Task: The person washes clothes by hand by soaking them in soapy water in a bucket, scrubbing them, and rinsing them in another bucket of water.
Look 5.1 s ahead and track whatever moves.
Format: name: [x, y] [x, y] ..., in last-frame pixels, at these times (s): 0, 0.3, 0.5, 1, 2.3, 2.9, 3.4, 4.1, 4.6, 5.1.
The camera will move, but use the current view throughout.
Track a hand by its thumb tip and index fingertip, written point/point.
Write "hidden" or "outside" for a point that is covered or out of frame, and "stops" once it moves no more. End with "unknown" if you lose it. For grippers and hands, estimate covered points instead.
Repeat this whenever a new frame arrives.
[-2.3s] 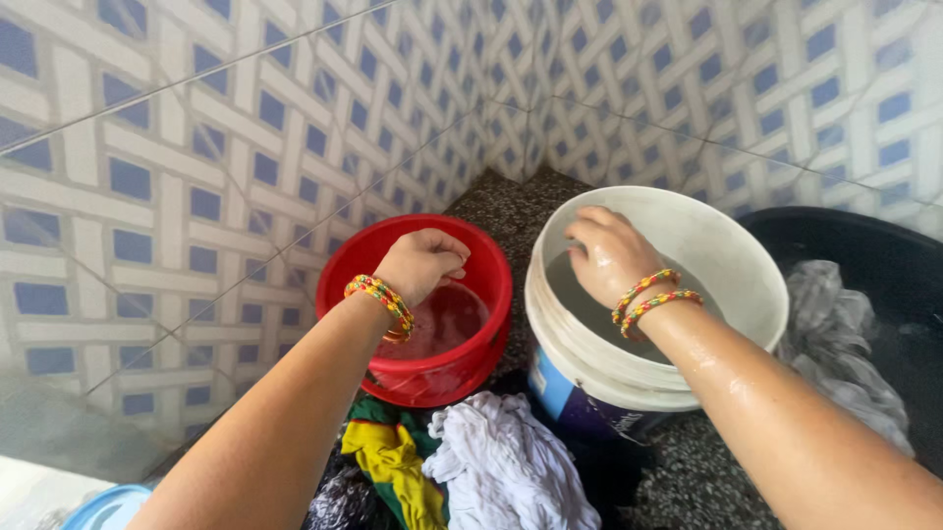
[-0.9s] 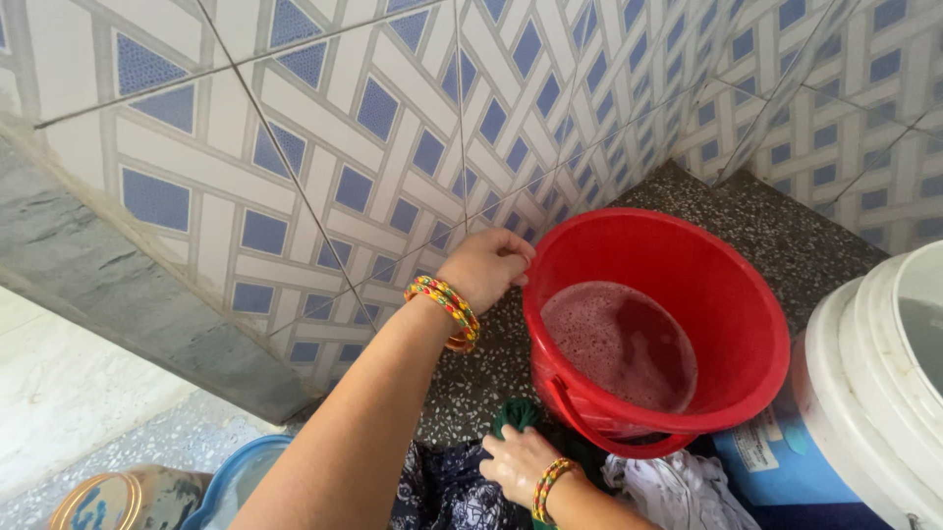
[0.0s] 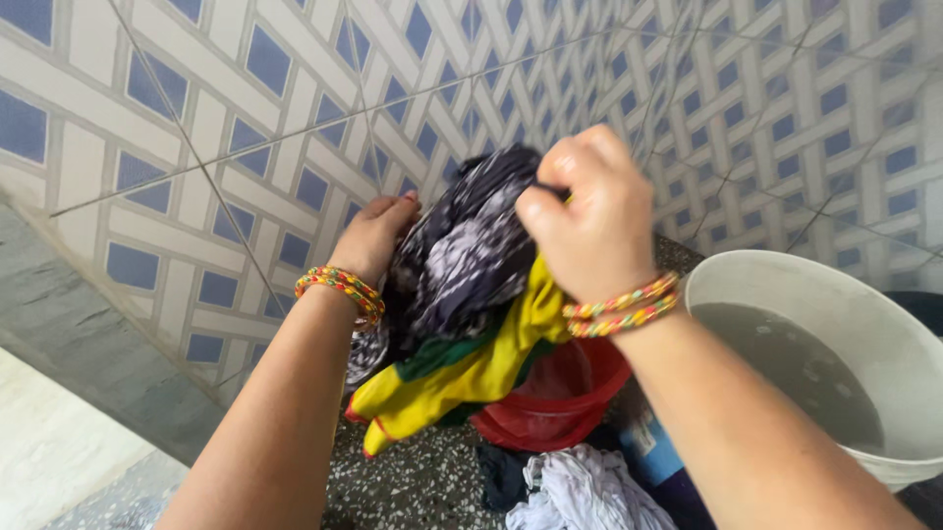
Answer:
yellow and green shirt: [471, 361] [754, 254] [851, 297] [792, 396] [773, 401] [782, 407] [790, 413] [790, 413] [721, 390] [714, 384]
dark patterned garment: [460, 258] [713, 144] [817, 189] [712, 314] [750, 332] [706, 358] [823, 330] [740, 344] [715, 325] [670, 350]
left hand: [411, 196]/[422, 208] [543, 202]/[530, 203] [629, 268]/[612, 256] [649, 383]/[605, 285] [667, 297]/[661, 280] [674, 302]/[667, 281] [673, 295]/[666, 284] [673, 300]/[664, 283] [661, 300]/[655, 284] [660, 299]/[651, 282]
right hand: [536, 190]/[554, 187] [915, 29]/[932, 29] outside [857, 307]/[851, 305] [800, 386]/[742, 319] [731, 432]/[700, 396] [869, 282]/[860, 275] [745, 399]/[722, 373] [693, 377]/[680, 361] [687, 414]/[680, 380]

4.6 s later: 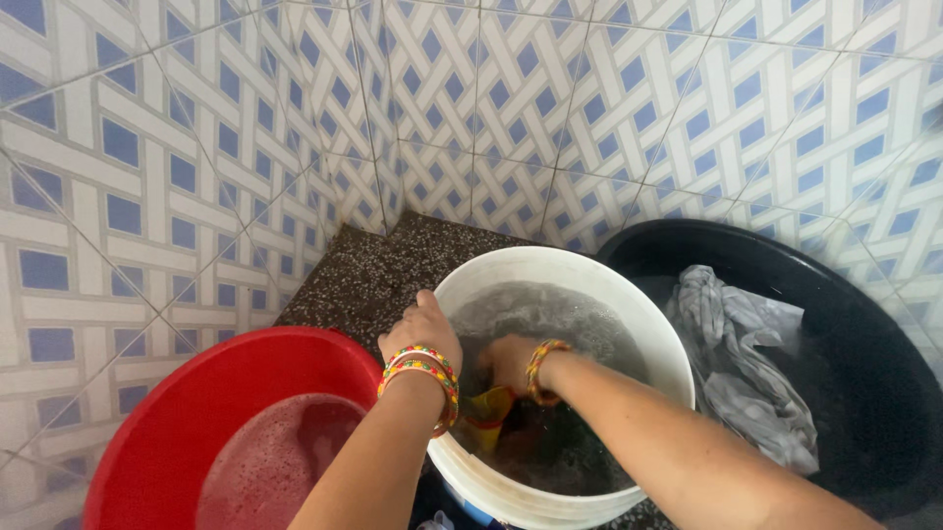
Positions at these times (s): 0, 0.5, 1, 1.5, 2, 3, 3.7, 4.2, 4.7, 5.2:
yellow and green shirt: [501, 420] [512, 397] [516, 420] [505, 431] [511, 441] [547, 391] [567, 348] [622, 301] [622, 262] [545, 349]
dark patterned garment: [508, 327] [475, 367] [502, 349] [492, 367] [506, 344] stops
left hand: [434, 332]/[426, 314] [435, 329]/[425, 311] [438, 332]/[426, 312] [437, 334]/[422, 313] [433, 323]/[423, 274] [484, 358]/[481, 357] [524, 157]/[512, 186] [558, 412]/[518, 362] [440, 165]/[407, 165] [474, 283]/[457, 268]
right hand: [493, 396]/[485, 377] [500, 433]/[493, 394] [530, 323]/[542, 299] [500, 405]/[495, 390] [543, 324]/[538, 315] [582, 339]/[580, 333] [572, 333]/[568, 288] [722, 191]/[707, 168] [941, 111]/outside [618, 257]/[613, 238]

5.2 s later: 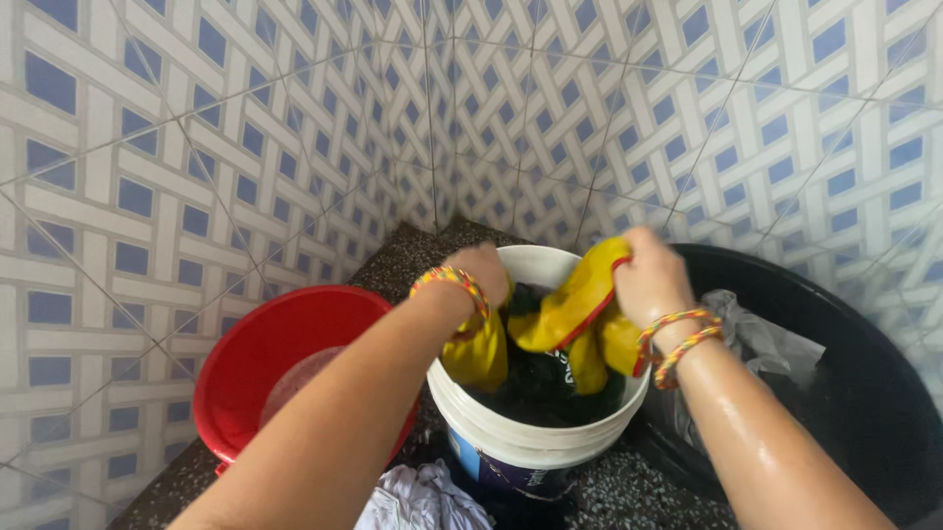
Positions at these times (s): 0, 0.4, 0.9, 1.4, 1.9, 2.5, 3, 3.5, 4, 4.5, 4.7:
yellow and green shirt: [553, 336] [537, 413] [533, 368] [558, 263] [565, 175] [526, 413] [522, 413] [528, 420] [549, 379] [621, 281] [618, 228]
left hand: [497, 269]/[485, 257] [506, 385]/[500, 379] [511, 319]/[511, 309] [422, 114]/[430, 106] outside [517, 374]/[509, 371] [500, 382]/[494, 366] [502, 385]/[499, 359] [512, 397]/[504, 342] [548, 303]/[530, 280] [511, 155]/[495, 147]
right hand: [626, 260]/[624, 244] [552, 382]/[541, 364] [544, 338]/[552, 333] [638, 226]/[627, 214] [683, 7]/[687, 2] [534, 388]/[533, 382] [531, 388]/[528, 382] [531, 384]/[530, 373] [544, 336]/[542, 337] [695, 156]/[681, 143] [788, 76]/[771, 59]

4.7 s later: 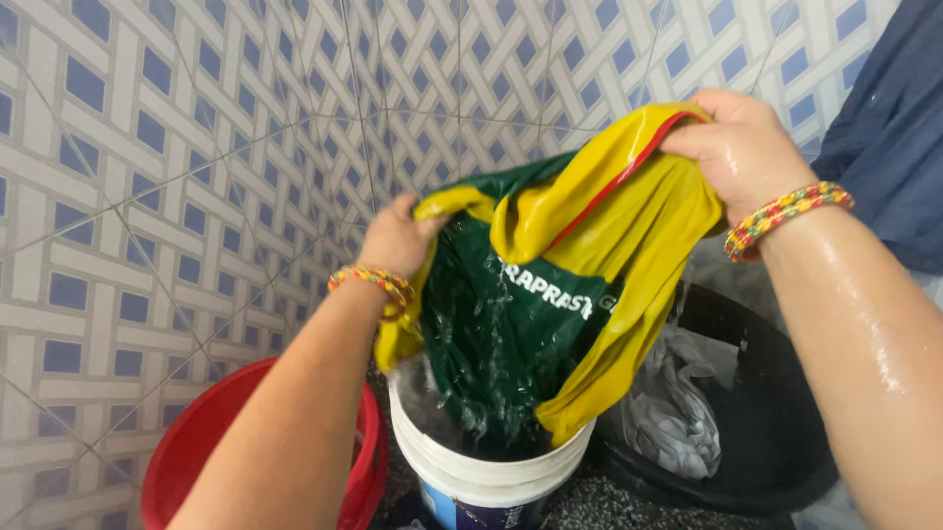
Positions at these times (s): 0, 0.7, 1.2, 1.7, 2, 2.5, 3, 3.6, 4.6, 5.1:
yellow and green shirt: [553, 272] [510, 376] [515, 372] [520, 369] [554, 303] [641, 261] [580, 290] [723, 290] [724, 432] [724, 432]
dark patterned garment: [462, 360] [462, 360] [462, 360] [462, 360] [462, 360] [462, 360] [462, 360] hidden [492, 411] [477, 351]
left hand: [446, 216]/[431, 208] [461, 337]/[460, 329] [486, 419]/[483, 419] [468, 352]/[465, 342] [512, 454]/[471, 363] [511, 320]/[500, 308] [551, 248]/[539, 244] [661, 303]/[653, 268] [505, 366]/[487, 351] [438, 218]/[443, 220]
right hand: [664, 136]/[649, 123] [527, 312]/[524, 299] [517, 428]/[508, 411] [541, 306]/[536, 306] [597, 171]/[585, 164] [806, 117]/[792, 101] [552, 394]/[564, 308] [718, 301]/[743, 277] [578, 350]/[570, 345] [518, 371]/[517, 359]

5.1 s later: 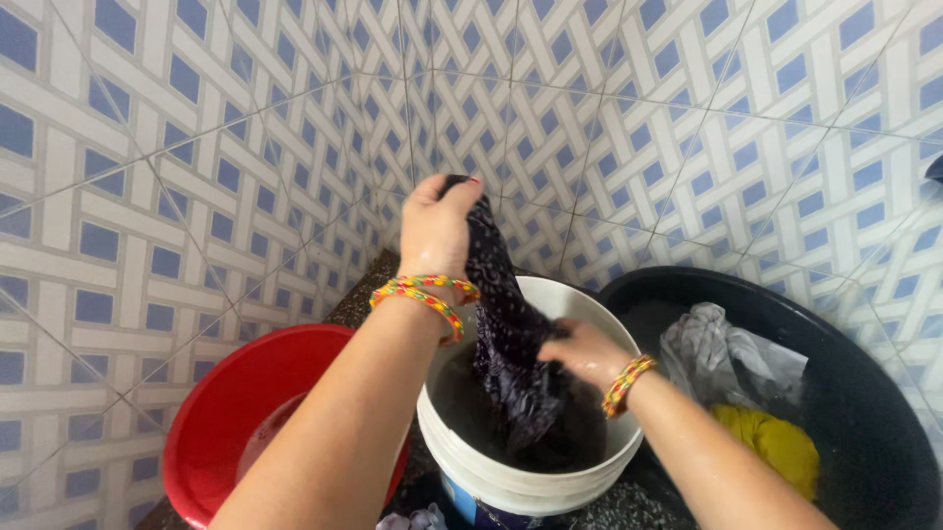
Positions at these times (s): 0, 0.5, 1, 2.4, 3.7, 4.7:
dark patterned garment: [508, 331] [545, 383] [505, 409] [635, 216] [524, 410] [589, 305]
left hand: [480, 180]/[485, 183] [492, 335]/[481, 328] [489, 401]/[477, 390] [535, 383]/[521, 359] [493, 412]/[489, 387] [552, 346]/[558, 343]
right hand: [543, 355]/[542, 341] [550, 323]/[555, 308] [513, 421]/[509, 406] [803, 20]/[788, 22] [516, 368]/[513, 327] [633, 270]/[629, 232]

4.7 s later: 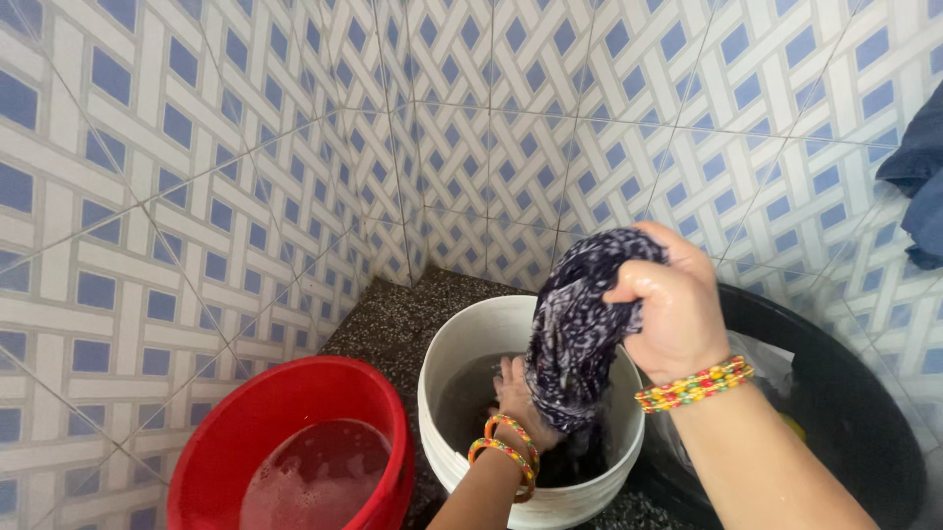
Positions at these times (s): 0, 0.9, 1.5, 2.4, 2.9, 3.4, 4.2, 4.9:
dark patterned garment: [578, 324] [520, 336] [539, 326] [553, 333] [626, 310] [696, 435] stops
red plastic bucket: [292, 452] [292, 452] [292, 452] [292, 452] [292, 452] [292, 452] [325, 455] [325, 453]
left hand: [549, 365]/[555, 360] [507, 313]/[507, 296] [537, 332]/[514, 290] [497, 326]/[508, 316] [549, 325]/[533, 312] [495, 347]/[491, 342] [225, 459]/[228, 468] [280, 392]/[273, 402]
right hand: [615, 288]/[607, 251] [506, 389]/[543, 326] [543, 364]/[534, 336] [563, 319]/[547, 323] [630, 286]/[609, 286] [683, 357]/[677, 358] [366, 462]/[367, 457] [282, 505]/[309, 471]

